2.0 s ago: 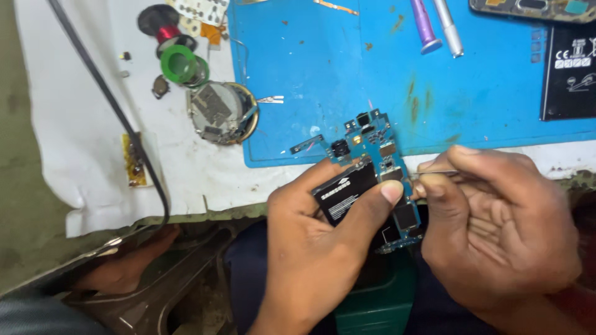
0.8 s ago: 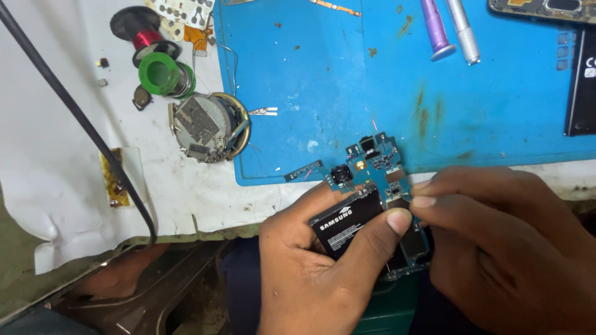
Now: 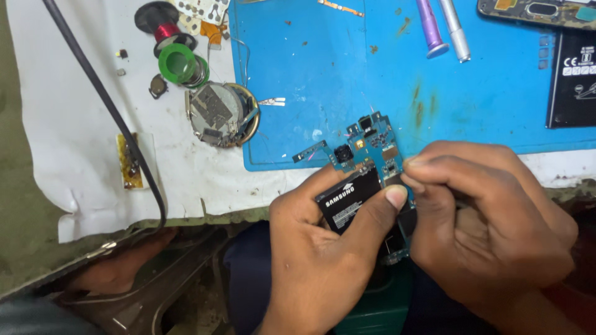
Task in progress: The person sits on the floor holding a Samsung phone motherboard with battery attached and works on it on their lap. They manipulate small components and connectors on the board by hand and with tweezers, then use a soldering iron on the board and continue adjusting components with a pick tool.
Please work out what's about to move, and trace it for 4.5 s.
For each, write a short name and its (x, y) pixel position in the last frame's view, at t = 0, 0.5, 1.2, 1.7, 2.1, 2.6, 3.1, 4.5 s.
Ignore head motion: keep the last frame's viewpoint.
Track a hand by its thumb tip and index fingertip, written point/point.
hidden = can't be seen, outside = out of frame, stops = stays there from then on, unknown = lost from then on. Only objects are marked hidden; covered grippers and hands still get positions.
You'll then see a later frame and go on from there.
small metal tweezers: hidden hidden hidden hidden hidden hidden (455, 177) (451, 106)
left hand: (399, 190)/(399, 180) (398, 181)/(399, 183) (401, 184)/(398, 188) (399, 185)/(402, 184) (401, 187)/(403, 186) (399, 190)/(395, 196) (396, 197)/(389, 193) (397, 199)/(396, 197)
right hand: (415, 163)/(425, 156) (414, 147)/(428, 145) (421, 150)/(419, 152) (420, 151)/(423, 151) (418, 155)/(421, 155) (423, 167)/(434, 160) (430, 183)/(408, 168) (477, 132)/(529, 75)

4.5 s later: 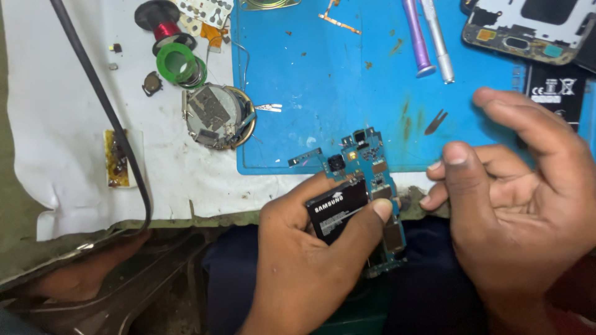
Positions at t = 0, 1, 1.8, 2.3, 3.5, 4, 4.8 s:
blue phone motherboard with Samsung battery: (361, 195) (360, 187) (382, 189) (376, 190) stops
left hand: (382, 208)/(382, 206) (380, 195)/(376, 193) (397, 202)/(393, 192) (392, 203)/(387, 203) (390, 204)/(386, 202) (392, 204)/(390, 202) (393, 203)/(400, 186)
right hand: (457, 148)/(504, 100) (487, 172)/(500, 142) (440, 183)/(440, 176) (422, 179)/(433, 167) (447, 169)/(470, 159) (411, 183)/(429, 152) (412, 181)/(423, 141)

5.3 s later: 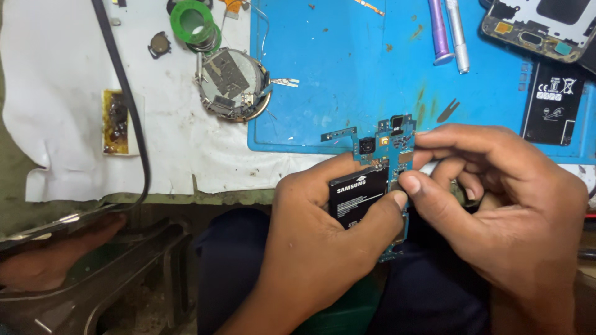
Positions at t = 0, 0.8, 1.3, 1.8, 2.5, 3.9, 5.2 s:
blue phone motherboard with Samsung battery: (384, 180) (382, 183) (381, 182) (380, 182) (378, 182) (338, 171) (363, 150)
left hand: (402, 197)/(405, 180) (403, 204)/(408, 177) (401, 203)/(407, 179) (401, 201)/(405, 184) (400, 200)/(399, 193) (362, 177)/(360, 162) (383, 150)/(385, 138)
right hand: (413, 177)/(427, 135) (424, 183)/(427, 144) (420, 180)/(425, 142) (419, 175)/(426, 143) (415, 177)/(421, 147) outside outside

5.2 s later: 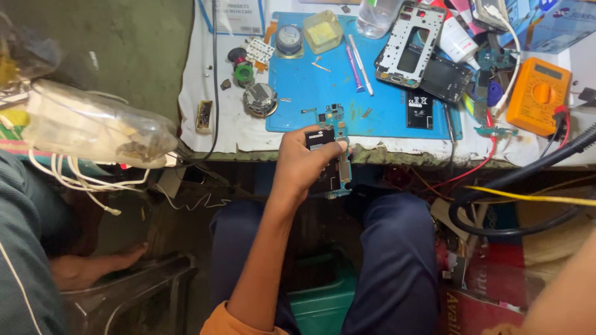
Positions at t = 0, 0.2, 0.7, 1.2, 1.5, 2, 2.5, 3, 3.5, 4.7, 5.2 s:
blue phone motherboard with Samsung battery: (332, 147) (335, 146) (336, 157) (339, 158) (341, 156) (342, 156) (350, 154) (350, 153) (349, 152) (351, 155) (328, 174)
yellow soldering iron: hidden hidden (350, 29) (311, 73) (361, 59) (371, 79) (322, 51) (320, 52) (325, 46) (442, 38) (405, 126)
left hand: (342, 145)/(344, 140) (347, 145)/(347, 143) (347, 158)/(346, 155) (350, 160)/(348, 162) (350, 159)/(350, 158) (352, 158)/(349, 159) (356, 158)/(356, 151) (357, 157)/(356, 151) (358, 156)/(356, 150) (360, 159)/(357, 154) (337, 180)/(338, 178)
right hand: outside (595, 223)/(584, 213) (351, 82)/(347, 71) (310, 91)/(289, 71) (356, 99)/(359, 95) (369, 84)/(341, 68) (316, 91)/(285, 84) (320, 95)/(301, 89) (331, 92)/(295, 90) (416, 87)/(426, 71) (431, 112)/(426, 120)

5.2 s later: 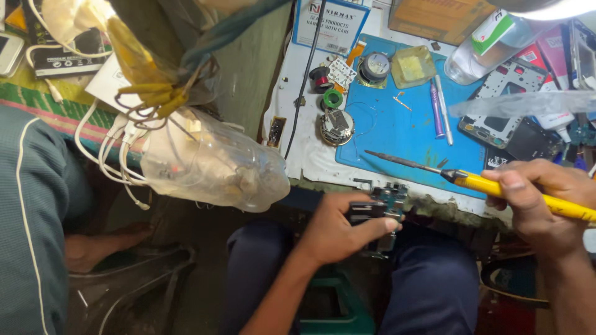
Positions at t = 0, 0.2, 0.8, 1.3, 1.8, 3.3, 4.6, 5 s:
blue phone motherboard with Samsung battery: (382, 216) (347, 216) (305, 204) (305, 204) (309, 205) (362, 201) (375, 194) (320, 193)
yellow soldering iron: (471, 181) (461, 188) (454, 185) (453, 185) (451, 174) (502, 214) (555, 227) (474, 199)
left hand: (393, 226)/(392, 222) (360, 226)/(364, 217) (316, 213)/(316, 195) (317, 213)/(318, 194) (321, 214)/(320, 195) (376, 206)/(373, 203) (388, 199)/(386, 195) (333, 195)/(333, 189)
right hand: (509, 176)/(495, 180) (495, 180)/(484, 186) (484, 179)/(479, 190) (482, 180)/(477, 186) (474, 171)/(472, 166) (544, 205)/(520, 213) (595, 226)/(556, 230) (505, 200)/(486, 197)

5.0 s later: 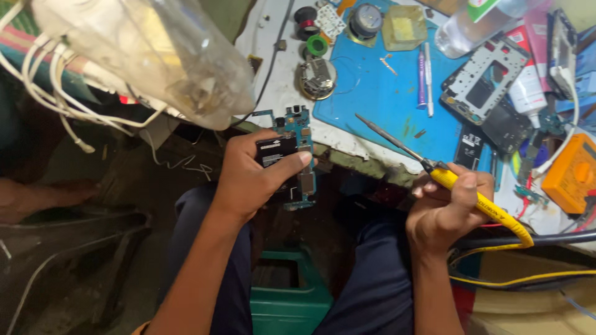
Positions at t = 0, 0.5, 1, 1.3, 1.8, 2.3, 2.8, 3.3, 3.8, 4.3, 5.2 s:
blue phone motherboard with Samsung battery: (292, 153) (294, 152) (295, 153) (297, 153) (303, 157) (336, 175) (342, 167) (347, 168) (349, 172) (352, 169) (353, 169)
yellow soldering iron: (443, 176) (419, 168) (420, 167) (418, 169) (456, 168) (488, 173) (495, 178) (509, 189) (476, 219) (478, 240) (483, 239)
left hand: (306, 156)/(306, 151) (307, 158)/(307, 153) (308, 158)/(307, 155) (309, 159)/(306, 159) (316, 162)/(312, 162) (347, 181)/(345, 177) (355, 170)/(351, 172) (359, 172)/(355, 174) (359, 176)/(355, 182) (364, 176)/(357, 189) (362, 174)/(357, 180)
right hand: (473, 178)/(454, 176) (446, 168)/(432, 172) (444, 167)/(431, 170) (441, 166)/(430, 171) (493, 167)/(465, 170) (512, 162)/(486, 188) (522, 188)/(496, 177) (519, 202)/(495, 197) (454, 215)/(466, 222) (470, 231)/(462, 230) (475, 237)/(479, 232)

